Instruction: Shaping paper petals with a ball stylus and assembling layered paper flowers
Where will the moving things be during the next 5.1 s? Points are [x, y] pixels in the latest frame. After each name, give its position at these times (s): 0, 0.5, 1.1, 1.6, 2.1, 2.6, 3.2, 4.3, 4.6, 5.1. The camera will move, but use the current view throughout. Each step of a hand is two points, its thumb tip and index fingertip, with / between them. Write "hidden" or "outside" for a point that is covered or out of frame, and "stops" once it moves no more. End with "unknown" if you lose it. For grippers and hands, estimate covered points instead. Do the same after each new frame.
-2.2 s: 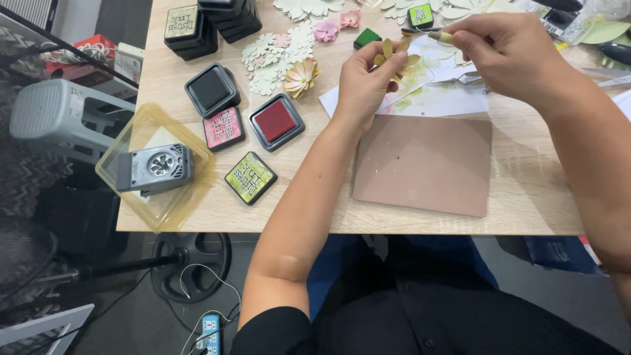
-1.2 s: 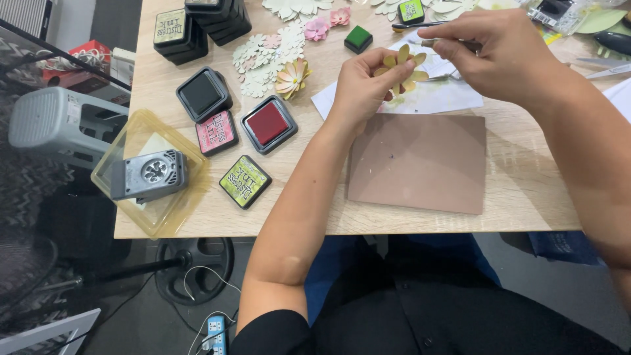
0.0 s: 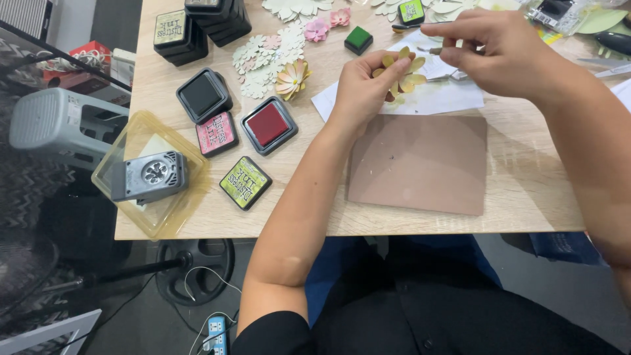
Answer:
single-layer yellow paper flower: [402, 74] [407, 77] [398, 72] [410, 80] [401, 66] [401, 68] [400, 69] [391, 63] stops
green and brown shaping stylus: [465, 52] [457, 55] [440, 41] [456, 64] [462, 57] [461, 57] [457, 59] [444, 44] [457, 37] [451, 54]
left hand: [409, 61]/[414, 63] [413, 64]/[419, 67] [405, 57]/[398, 73] [418, 79]/[406, 73] [407, 58]/[406, 61] [407, 60]/[408, 64] [407, 60]/[404, 70] [399, 54]/[393, 60] stops
right hand: [442, 51]/[423, 31] [438, 56]/[415, 41] [443, 39]/[399, 47] [433, 65]/[411, 55] [440, 55]/[417, 41] [442, 56]/[416, 46] [443, 59]/[415, 53] [442, 47]/[410, 46] [440, 41]/[423, 25] [432, 57]/[412, 39]

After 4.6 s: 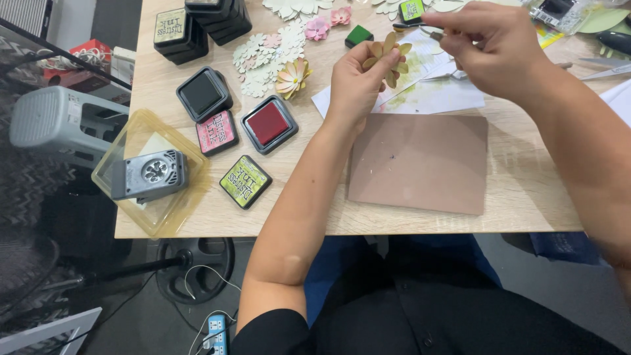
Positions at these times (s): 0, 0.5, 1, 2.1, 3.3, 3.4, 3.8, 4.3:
single-layer yellow paper flower: [388, 59] [393, 59] [388, 59] [403, 76] [400, 73] [400, 73] [402, 76] [394, 73]
green and brown shaping stylus: [458, 36] [452, 54] [449, 39] [457, 57] [458, 58] [457, 59] [455, 66] [442, 48]
left hand: [398, 52]/[393, 59] [399, 51]/[397, 56] [399, 52]/[393, 54] [411, 70]/[410, 69] [411, 61]/[407, 71] [410, 63]/[405, 74] [412, 65]/[408, 73] [405, 55]/[394, 74]
right hand: [442, 40]/[424, 24] [433, 56]/[413, 39] [442, 40]/[415, 38] [438, 58]/[416, 46] [436, 59]/[420, 52] [436, 62]/[421, 52] [434, 69]/[416, 57] [451, 56]/[405, 56]

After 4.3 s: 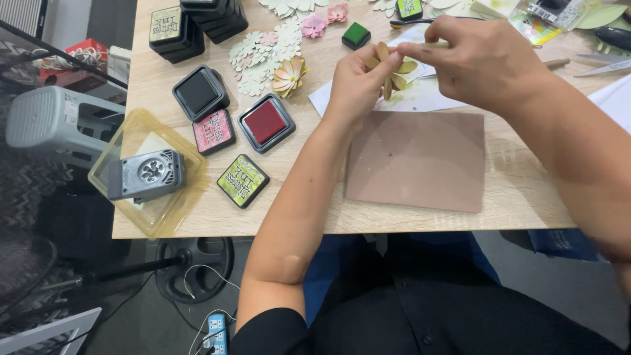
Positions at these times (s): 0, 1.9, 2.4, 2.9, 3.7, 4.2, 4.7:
single-layer yellow paper flower: [391, 70] [408, 77] [421, 131] [417, 152] stops
green and brown shaping stylus: [440, 44] [444, 44] [463, 51] [483, 58] [476, 103] [473, 112] [477, 102]
left hand: [402, 52]/[391, 71] [410, 61]/[408, 69] [431, 122]/[435, 105] [421, 184]/[410, 158] [435, 187]/[417, 151] stops

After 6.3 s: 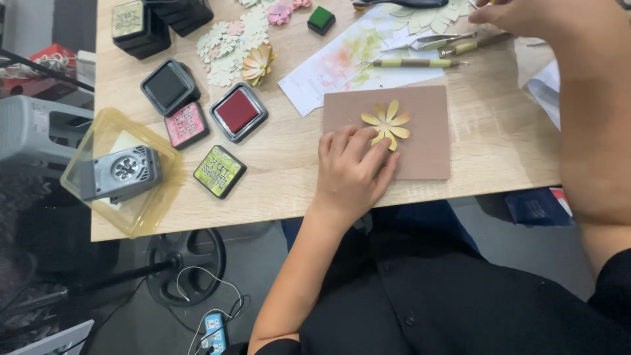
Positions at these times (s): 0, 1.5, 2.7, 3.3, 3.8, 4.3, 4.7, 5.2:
single-layer yellow paper flower: [385, 125] [373, 130] [375, 130] [379, 133] [383, 127] stops
metal tweezers: [430, 42] [430, 42] [430, 42] [430, 42] [430, 42] [434, 43] [409, 100] [403, 104]
left hand: [396, 152]/[388, 143] [381, 144]/[374, 142] [371, 145]/[368, 145] [377, 146]/[377, 137] [377, 144]/[376, 139] [363, 149]/[361, 142] [353, 147]/[359, 134] [369, 146]/[372, 137]
right hand: [480, 7]/[497, 3] [388, 125]/[383, 131] [389, 125]/[385, 123] [393, 127]/[392, 124] unknown

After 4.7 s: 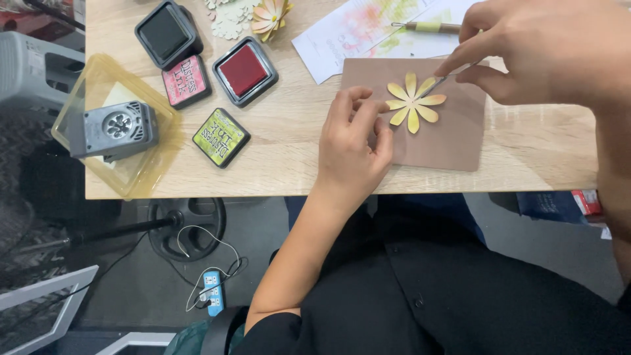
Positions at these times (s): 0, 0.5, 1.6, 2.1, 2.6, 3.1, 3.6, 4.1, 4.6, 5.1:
single-layer yellow paper flower: [413, 103] [413, 101] [404, 119] [416, 101] [368, 85] [302, 97] [281, 108] [288, 105] [355, 95] [358, 106]
layered pink and yellow paper flower: [270, 17] [270, 17] [270, 17] [270, 17] [270, 17] [270, 17] [270, 17] [328, 13] [381, 98] [390, 108]
metal tweezers: [452, 72] [445, 77] hidden [441, 64] [418, 43] [371, 37] [369, 23] [367, 10] outside outside
left hand: [375, 121]/[384, 108] [393, 123]/[398, 113] [394, 126]/[395, 113] [400, 124]/[407, 112] [388, 115]/[349, 86] [306, 100]/[304, 89] [284, 108]/[275, 99] [289, 105]/[280, 91] [364, 99]/[356, 85] [361, 114]/[356, 97]
right hand: [458, 73]/[442, 71] [455, 75]/[441, 72] [459, 75]/[458, 109] [458, 62]/[451, 68] [413, 50]/[406, 56] [371, 40]/[380, 46] outside [332, 24]/[325, 1] [387, 98]/[383, 81] [402, 92]/[386, 94]

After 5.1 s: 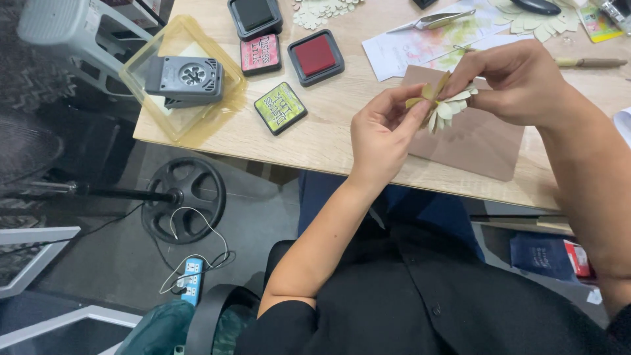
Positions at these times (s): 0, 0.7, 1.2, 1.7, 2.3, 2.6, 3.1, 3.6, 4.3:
single-layer yellow paper flower: [430, 93] [420, 100] [427, 89] [434, 84] [434, 86] stops
layered pink and yellow paper flower: [449, 106] [438, 104] [436, 95] [441, 90] [441, 91] [444, 91] [446, 90] [438, 91] [440, 89]
left hand: [428, 103]/[426, 88] [423, 102]/[423, 89] [415, 97]/[418, 82] [411, 89]/[421, 74] [409, 86]/[416, 79] [412, 83]/[419, 84] [412, 82]/[425, 81] [433, 97]/[415, 79] [432, 95]/[415, 79]
right hand: [461, 96]/[450, 93] [438, 107]/[439, 88] [436, 93]/[447, 73] [440, 90]/[453, 69] [443, 92]/[456, 68] [447, 91]/[458, 70] [446, 89]/[459, 68] [441, 92]/[457, 64] [446, 87]/[470, 18]

